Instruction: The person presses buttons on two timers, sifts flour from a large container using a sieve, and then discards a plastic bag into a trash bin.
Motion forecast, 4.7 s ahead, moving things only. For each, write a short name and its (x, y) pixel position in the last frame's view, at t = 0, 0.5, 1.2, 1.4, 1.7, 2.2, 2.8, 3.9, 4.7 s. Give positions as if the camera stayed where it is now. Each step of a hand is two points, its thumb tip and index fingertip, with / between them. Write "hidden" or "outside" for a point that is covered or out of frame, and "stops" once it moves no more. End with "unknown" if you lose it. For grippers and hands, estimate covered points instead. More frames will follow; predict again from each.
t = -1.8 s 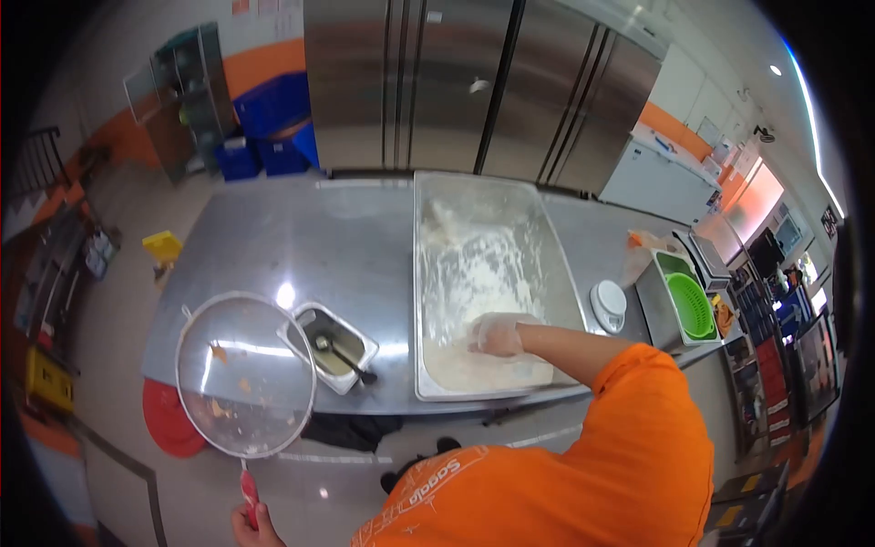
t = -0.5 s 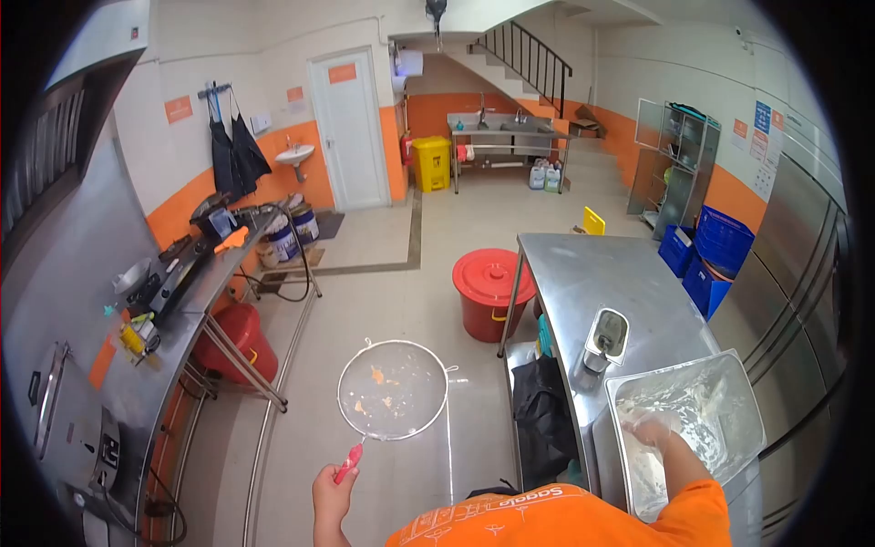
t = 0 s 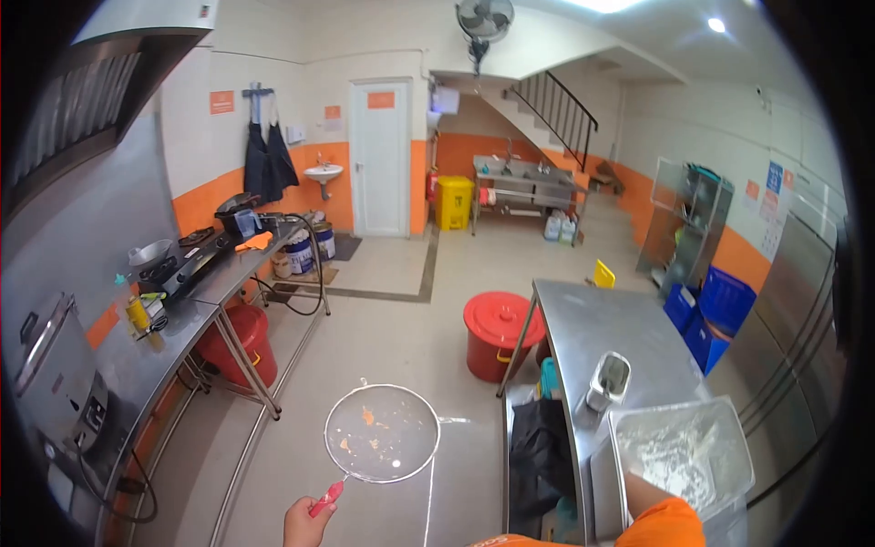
mesh sieve with red handle: (380, 435) (422, 387) (615, 328) (673, 363) (721, 410) (721, 407) (723, 437) (702, 379) (710, 414)
left hand: (337, 507)/(324, 512) (364, 459)/(354, 463) (536, 345)/(528, 346) (592, 363)/(586, 365) (646, 442)/(646, 439) (653, 457)/(650, 449) (650, 466)/(648, 458) (642, 415)/(636, 413) (652, 422)/(645, 420)
right hand: (605, 483)/(609, 475) (605, 475)/(603, 469) (672, 475)/(699, 468) (682, 481)/(696, 499) (675, 467)/(690, 493) (674, 460)/(701, 470) (676, 474)/(682, 478) (619, 474)/(631, 456) (648, 491)/(651, 484)

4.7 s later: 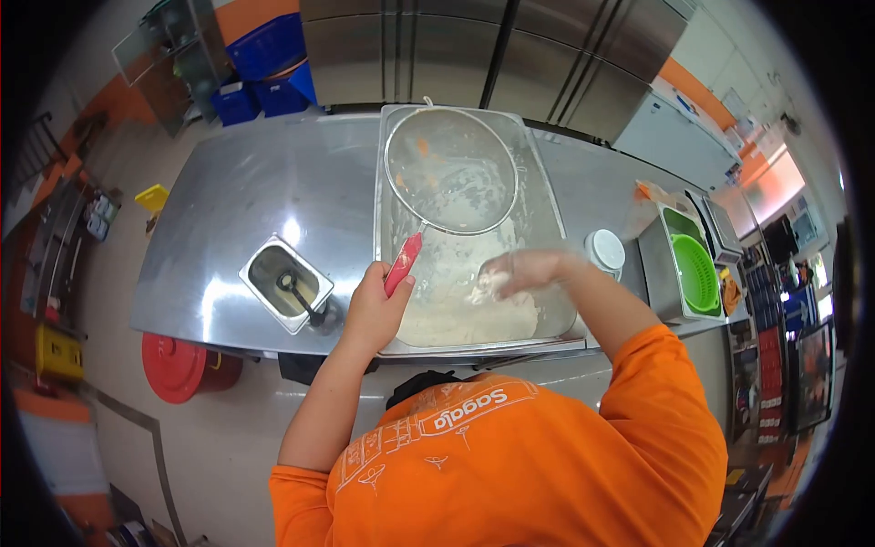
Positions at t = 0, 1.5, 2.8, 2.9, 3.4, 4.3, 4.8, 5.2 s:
mesh sieve with red handle: (450, 174) (426, 146) (424, 146) (427, 144) (449, 149) (423, 145) stops
left hand: (409, 280)/(396, 282) (402, 241)/(395, 244) (401, 243)/(394, 244) (403, 243)/(395, 243) (406, 241)/(397, 242) (398, 242)/(392, 245) stops
right hand: (499, 297)/(482, 281) (427, 337)/(412, 321) (427, 350)/(418, 331) (425, 351)/(410, 334) (489, 222)/(479, 217) (448, 300)/(430, 283) (438, 303)/(425, 285) (420, 313)/(411, 306)

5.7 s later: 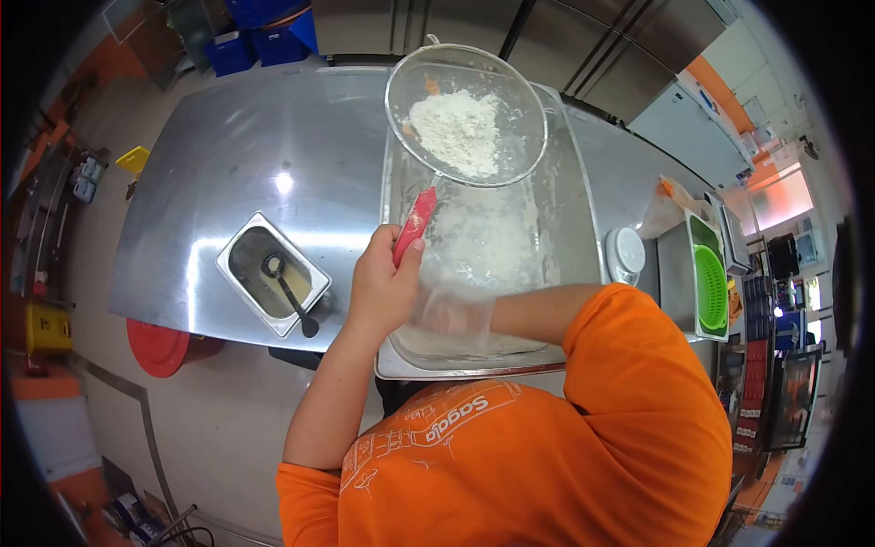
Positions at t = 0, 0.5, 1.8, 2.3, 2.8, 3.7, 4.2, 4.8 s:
mesh sieve with red handle: (465, 119) (482, 122) (566, 194) hidden hidden (536, 162) (528, 148) (520, 161)
left hand: (417, 245)/(409, 246) (423, 246)/(412, 246) (457, 281)/(465, 274) unknown
right hand: (413, 316)/(398, 302) (438, 353)/(430, 333) (465, 187)/(470, 180) unknown

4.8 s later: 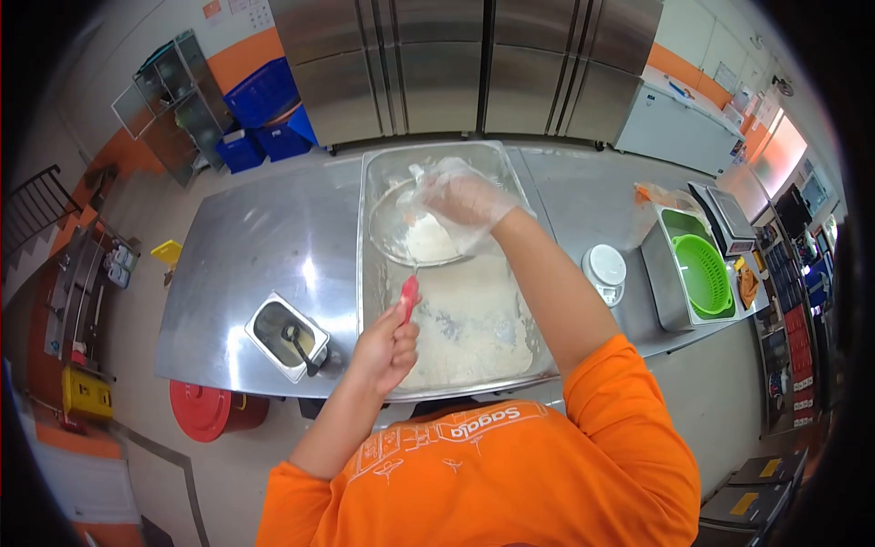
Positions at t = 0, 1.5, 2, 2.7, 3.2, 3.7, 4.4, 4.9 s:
mesh sieve with red handle: (427, 224) (423, 221) (433, 221) (448, 228) (448, 220) (449, 222) (444, 214) (453, 218)
left hand: (402, 299)/(418, 296) (397, 313)/(415, 309) (399, 319)/(418, 312) (404, 319)/(420, 314) (410, 308)/(429, 301) (407, 321)/(426, 314) (390, 313)/(409, 300) (400, 314)/(417, 304)
right hand: (424, 204)/(426, 200) (438, 228)/(430, 213) (434, 231)/(437, 226) (424, 215)/(421, 186) (440, 258)/(445, 246) (429, 203)/(436, 199) (424, 206)/(433, 190) (423, 248)/(429, 236)

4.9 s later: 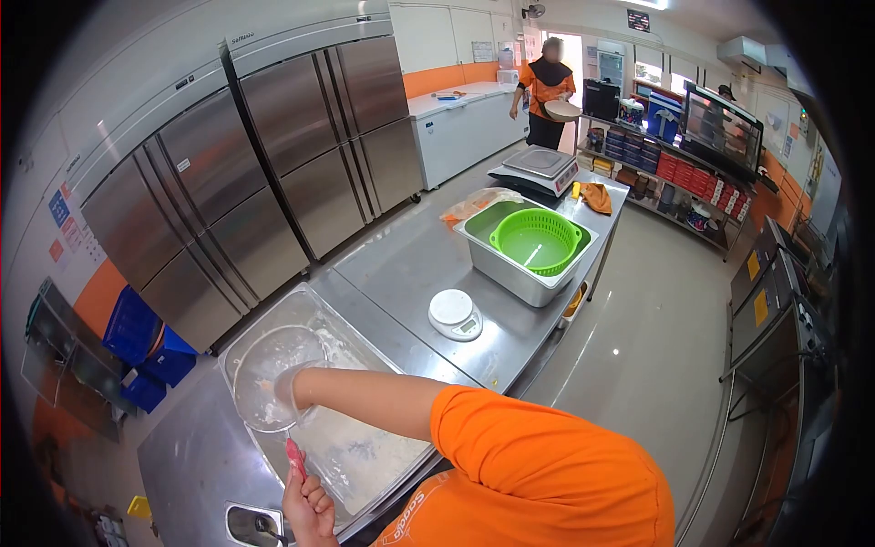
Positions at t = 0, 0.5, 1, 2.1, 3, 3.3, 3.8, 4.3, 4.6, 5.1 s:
mesh sieve with red handle: (279, 382) (275, 393) (259, 388) (249, 393) (227, 397) (223, 407) (223, 409) (228, 399) (238, 400) (247, 403)
left hand: (291, 470)/(300, 455) (296, 475)/(306, 464) (282, 466)/(294, 455) (276, 473)/(287, 463) (257, 457)/(268, 448) (256, 460)/(268, 450) (256, 459)/(269, 449) (261, 459)/(272, 451) (266, 460)/(276, 451) (271, 459)/(283, 453)
right hand: (288, 409)/(289, 397) (254, 393)/(246, 372) (289, 405)/(289, 396) (262, 371)/(265, 365) (369, 485)/(377, 478) (338, 492)/(337, 489) (410, 462)/(409, 465) (360, 441)/(351, 439) (301, 379)/(293, 387) (314, 409)/(320, 405)

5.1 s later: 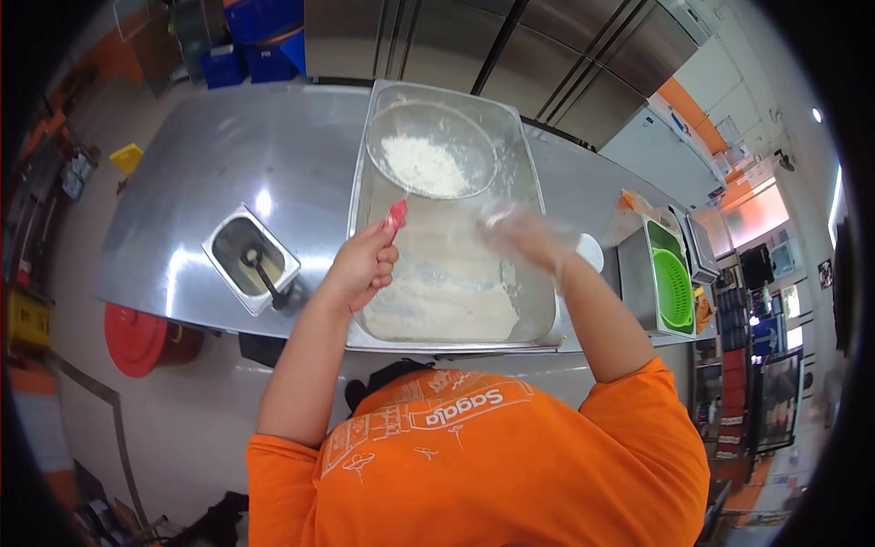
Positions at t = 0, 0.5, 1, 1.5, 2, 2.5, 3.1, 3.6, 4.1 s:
mesh sieve with red handle: (431, 153) (413, 149) (408, 148) (412, 147) (409, 150) (406, 152) (405, 146) (421, 140) (430, 148)
right hand: (484, 224)/(478, 223) (446, 321)/(423, 321) (446, 343)/(441, 342) (436, 298)/(422, 271) (463, 308)/(462, 293) (460, 330)/(462, 325) (376, 334)/(370, 322) (448, 288)/(442, 277) (477, 126)/(470, 124)

